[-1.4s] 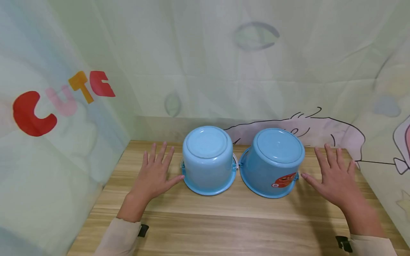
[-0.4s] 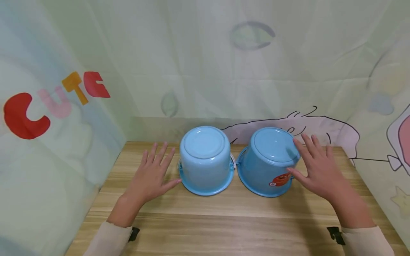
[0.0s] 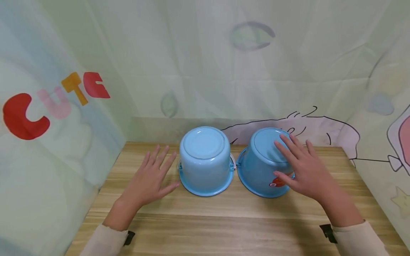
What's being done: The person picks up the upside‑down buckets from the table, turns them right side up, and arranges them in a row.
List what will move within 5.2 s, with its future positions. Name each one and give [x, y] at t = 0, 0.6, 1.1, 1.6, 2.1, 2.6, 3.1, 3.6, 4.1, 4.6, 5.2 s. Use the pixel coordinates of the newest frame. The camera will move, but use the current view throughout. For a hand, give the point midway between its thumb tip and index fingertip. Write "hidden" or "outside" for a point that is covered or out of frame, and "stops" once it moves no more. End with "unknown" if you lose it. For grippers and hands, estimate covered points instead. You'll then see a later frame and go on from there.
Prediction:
left hand: [171, 168] [173, 175] [175, 182] [176, 188] [177, 190] [179, 190] [178, 190] [179, 189] [179, 189] [179, 190] [177, 183]
right hand: [265, 157] [249, 169] [232, 184] [225, 189] [221, 190] [219, 189] stops

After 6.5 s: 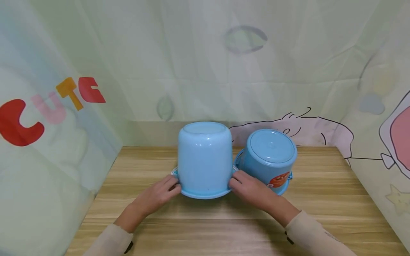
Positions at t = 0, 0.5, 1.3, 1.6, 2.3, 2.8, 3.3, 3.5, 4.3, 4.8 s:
light blue bucket with white handle: [205, 160] [207, 154] [209, 148] [210, 150] [209, 157] [209, 161] [208, 158] [207, 158] [205, 160] [204, 161]
left hand: [170, 187] [170, 178] [173, 167] [173, 162] [174, 148] [175, 140] [175, 134] [176, 133] [174, 137] [174, 138]
right hand: [223, 185] [226, 180] [232, 172] [233, 166] [231, 152] [228, 144] [225, 136] [224, 134] [220, 135] [219, 135]

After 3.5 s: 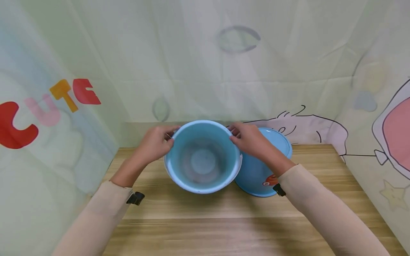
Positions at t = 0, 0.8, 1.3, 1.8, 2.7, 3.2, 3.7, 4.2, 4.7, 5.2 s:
left hand: [171, 133] [170, 137] [170, 139] [170, 139] [166, 153] [166, 150] [165, 146] [165, 143] [173, 142] [191, 152]
right hand: [220, 134] [216, 135] [215, 135] [215, 134] [220, 154] [220, 150] [218, 145] [219, 144] [244, 146] [274, 153]

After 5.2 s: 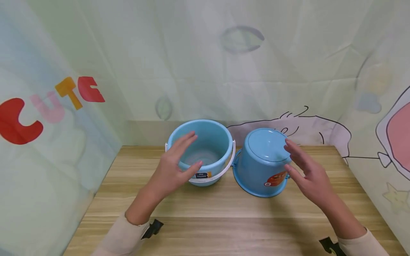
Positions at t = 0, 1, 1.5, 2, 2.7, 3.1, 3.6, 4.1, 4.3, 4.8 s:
left hand: [193, 151] [233, 184] [240, 192] [236, 190] [231, 185] [231, 181] [232, 181] [234, 184] [235, 185] [237, 182]
right hand: [276, 153] [289, 176] [284, 185] [280, 190] [275, 191] [273, 189] [272, 187] [274, 190] [276, 191] [281, 189]

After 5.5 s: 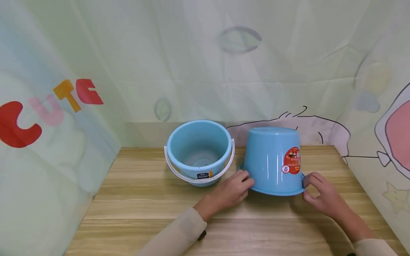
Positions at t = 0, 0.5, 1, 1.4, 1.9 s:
blue bucket with red sticker: [273, 161] [277, 160] [277, 157] [279, 157] [284, 158]
left hand: [240, 184] [241, 183] [241, 180] [244, 173] [247, 166]
right hand: [294, 189] [301, 187] [303, 183] [308, 179] [313, 173]

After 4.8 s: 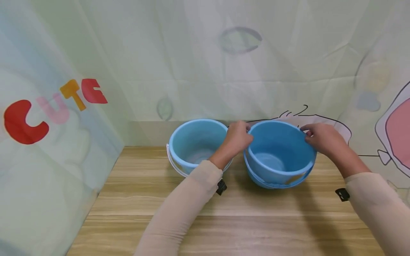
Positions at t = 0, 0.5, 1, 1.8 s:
left hand: [239, 137] [239, 138] [240, 141] [247, 152]
right hand: [295, 134] [292, 134] [291, 135] [294, 149]

